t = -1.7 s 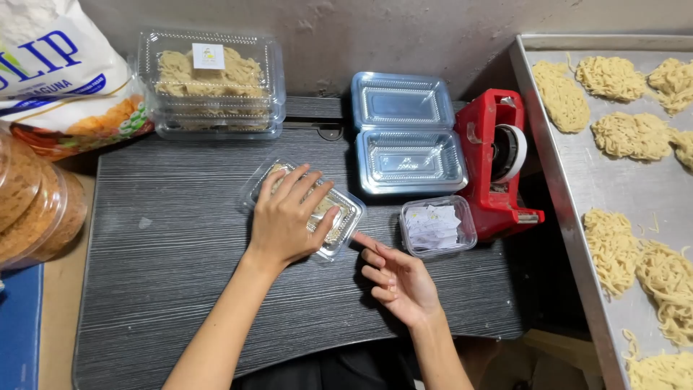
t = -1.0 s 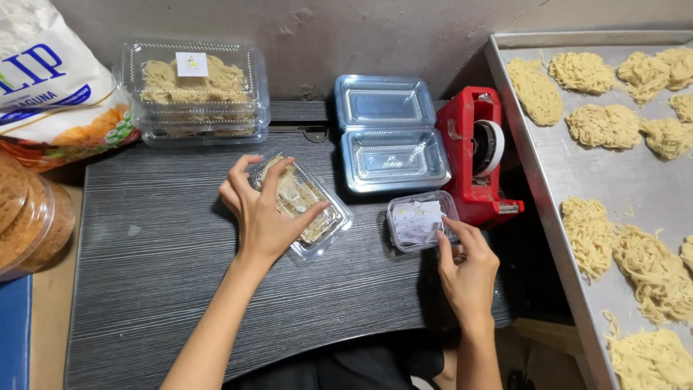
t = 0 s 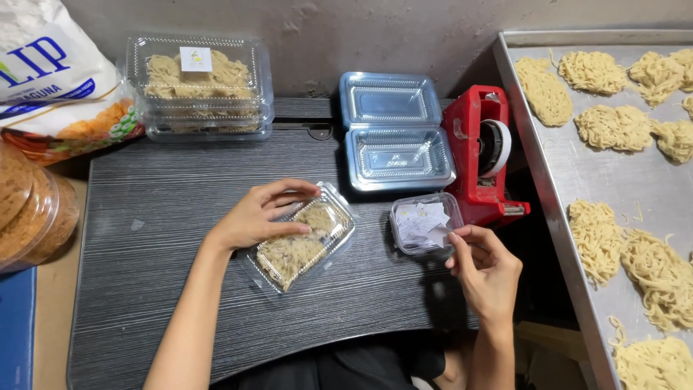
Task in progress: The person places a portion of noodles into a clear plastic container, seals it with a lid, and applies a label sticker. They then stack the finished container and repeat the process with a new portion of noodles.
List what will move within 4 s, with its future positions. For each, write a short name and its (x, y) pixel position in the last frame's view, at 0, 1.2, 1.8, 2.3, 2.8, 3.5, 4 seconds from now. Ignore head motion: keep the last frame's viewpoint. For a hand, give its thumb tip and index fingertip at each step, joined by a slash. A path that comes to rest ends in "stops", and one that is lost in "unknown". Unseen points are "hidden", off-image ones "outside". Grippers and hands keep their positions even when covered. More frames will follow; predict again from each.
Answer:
clear plastic box of noodles: (302, 237) (299, 259) (300, 260) (312, 250) (324, 247) stops
small white square label: (441, 235) (313, 260) (316, 255) (319, 247) (334, 242) stops
left hand: (308, 232)/(317, 191) (312, 240)/(318, 217) (315, 256)/(323, 239) (316, 250)/(319, 240) (327, 247)/(332, 241) stops
right hand: (452, 236)/(452, 235) (324, 252)/(305, 251) (328, 252)/(323, 252) (327, 274)/(328, 261) (366, 269)/(368, 264) (513, 203)/(514, 201) (506, 200)/(512, 208)

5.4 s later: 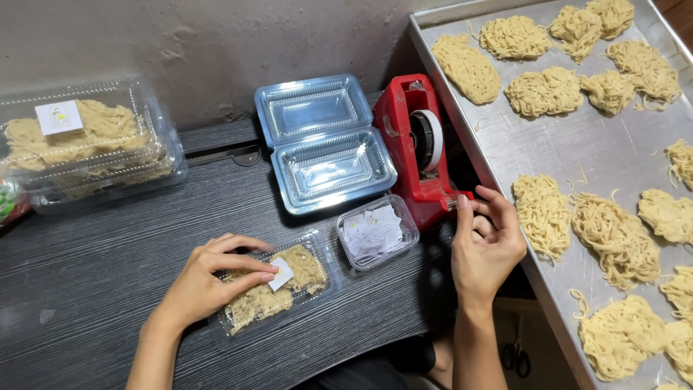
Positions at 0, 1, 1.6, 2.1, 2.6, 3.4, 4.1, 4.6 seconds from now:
clear plastic box of noodles: (274, 287) (272, 286) (274, 285) (274, 283) (273, 284) (269, 288) (259, 294) (259, 294)
small white square label: (279, 273) (277, 271) (278, 271) (278, 271) (278, 270) (269, 280) (247, 246) (243, 251)
left hand: (269, 278)/(277, 273) (266, 276)/(274, 270) (266, 276)/(274, 270) (266, 276)/(274, 270) (266, 276)/(274, 270) (270, 284)/(267, 249) (245, 242)/(240, 230) (247, 243)/(237, 212)
right hand: (465, 197)/(477, 190) (463, 210)/(471, 216) (459, 216)/(468, 213) (457, 211)/(455, 214) (464, 214)/(465, 212) (274, 285)/(263, 242) (253, 252)/(257, 225) (259, 244)/(261, 244)

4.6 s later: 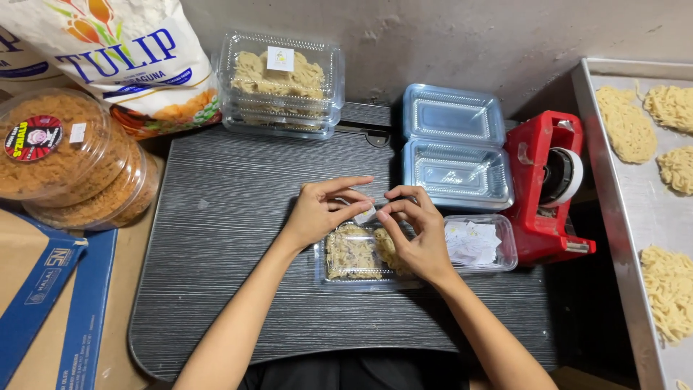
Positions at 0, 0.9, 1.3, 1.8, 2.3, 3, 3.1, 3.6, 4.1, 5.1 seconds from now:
small white square label: (365, 214) (366, 213) (362, 220) (362, 228) (360, 229) (356, 208) (357, 207) (358, 209) stops
left hand: (371, 208)/(373, 180) (369, 206)/(375, 195) (370, 210)/(372, 201) (372, 220)/(374, 208) (371, 221)/(374, 205) (370, 215)/(374, 196) (370, 217)/(375, 198) (369, 214)/(372, 192) (369, 216)/(374, 200) (367, 207)/(363, 196)
right hand: (380, 213)/(381, 214) (381, 213)/(383, 213) (382, 215)/(384, 217) (375, 225)/(380, 228) (371, 227)/(379, 228) (380, 220)/(375, 217) (380, 220)/(375, 217) (379, 224)/(373, 212) (377, 225)/(372, 212) (374, 227)/(390, 173)

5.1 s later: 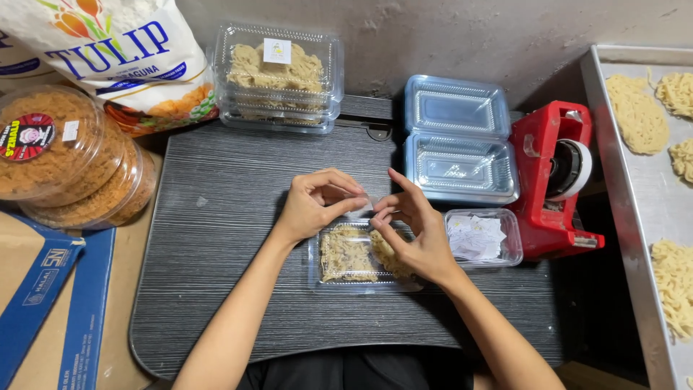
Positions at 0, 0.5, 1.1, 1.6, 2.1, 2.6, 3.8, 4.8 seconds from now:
clear plastic box of noodles: (364, 255) (364, 255) (364, 255) (364, 255) (364, 255) (364, 255) (348, 233) (349, 232)
small white square label: (362, 208) (364, 231) (372, 251) (367, 248) (367, 248) (367, 248) (354, 227) (358, 229)
left hand: (368, 203)/(363, 192) (357, 190)/(361, 197) (352, 187)/(361, 192) (351, 189)/(361, 194) (363, 188)/(365, 189) (352, 164)/(353, 163) (355, 209)/(370, 179) (357, 210)/(370, 179)
right hand: (375, 223)/(391, 168) (378, 235)/(387, 177) (391, 255)/(388, 195) (383, 223)/(381, 201) (377, 209)/(367, 219) (393, 203)/(374, 213) (356, 269)/(349, 237) (359, 269)/(355, 243)

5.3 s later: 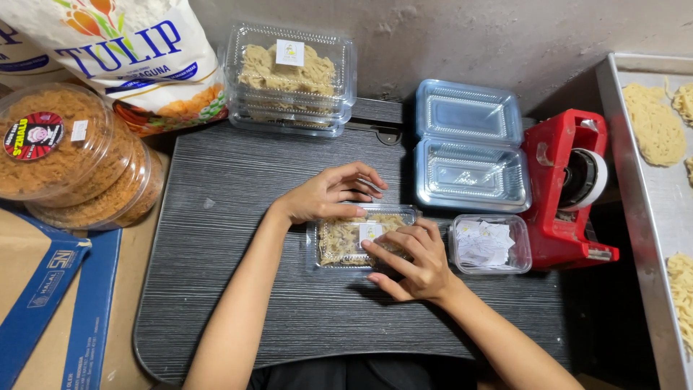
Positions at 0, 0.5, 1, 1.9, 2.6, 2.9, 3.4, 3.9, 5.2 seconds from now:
clear plastic box of noodles: (363, 239) (362, 240) (361, 240) (361, 238) (361, 238) (360, 239) (361, 239) (361, 239) (392, 240)
left hand: (367, 215)/(380, 185) (368, 215)/(381, 185) (369, 220)/(381, 185) (369, 219)/(381, 185) (368, 217)/(381, 184) (369, 217)/(381, 184) (368, 216)/(381, 185) (369, 219)/(381, 185) (367, 238)/(384, 191)
right hand: (371, 275)/(366, 246) (390, 268)/(382, 233) (378, 263)/(369, 222) (372, 259)/(370, 224) (376, 255)/(372, 222) (378, 252)/(373, 223) (391, 273)/(382, 247) (387, 272)/(375, 250) (417, 293)/(418, 290)

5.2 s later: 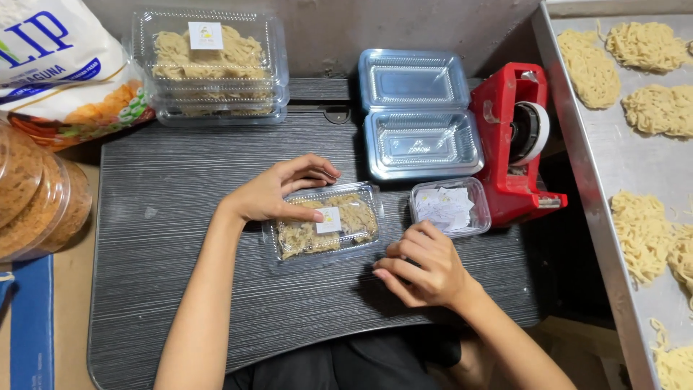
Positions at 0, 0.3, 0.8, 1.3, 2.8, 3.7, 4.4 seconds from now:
right hand: (377, 271)/(379, 268) (381, 328)/(382, 295) (401, 327)/(402, 315) (549, 213)/(548, 205) (560, 184)/(559, 185) (559, 207)/(570, 226) (557, 216)/(541, 214)

